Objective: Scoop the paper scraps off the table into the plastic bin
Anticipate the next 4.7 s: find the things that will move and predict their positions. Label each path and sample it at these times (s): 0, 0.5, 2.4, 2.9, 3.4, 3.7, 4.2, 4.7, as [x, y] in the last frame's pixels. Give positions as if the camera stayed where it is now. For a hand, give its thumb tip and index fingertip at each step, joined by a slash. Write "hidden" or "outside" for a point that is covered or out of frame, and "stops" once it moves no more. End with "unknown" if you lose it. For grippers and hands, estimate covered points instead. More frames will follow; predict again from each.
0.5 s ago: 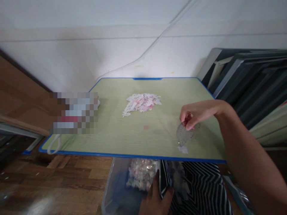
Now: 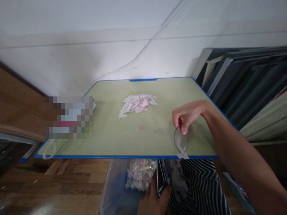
clear plastic protractor: [181, 139] [177, 148] [135, 153] [142, 112] [136, 112] [135, 112] [136, 117] [140, 120]
white paper scrap: [183, 156] [178, 161] hidden hidden hidden hidden hidden hidden
white paper scrap: hidden hidden hidden hidden hidden hidden [127, 119] [133, 133]
right hand: [184, 136]/[185, 135] [178, 144]/[179, 142] [139, 159]/[148, 155] [143, 112]/[147, 115] [143, 113]/[144, 113] [141, 112]/[142, 113] [142, 115]/[142, 115] [144, 117]/[146, 116]

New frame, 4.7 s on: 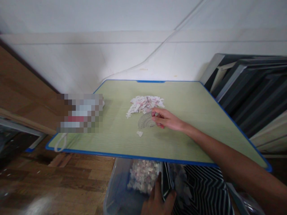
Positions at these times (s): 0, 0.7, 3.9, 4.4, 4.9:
clear plastic protractor: [147, 121] [151, 120] [152, 137] [151, 144] [157, 117]
white paper scrap: [139, 133] [145, 129] [148, 125] stops
right hand: [152, 119]/[154, 118] [157, 118]/[159, 120] [155, 133]/[159, 132] [153, 140]/[158, 138] [159, 114]/[162, 114]

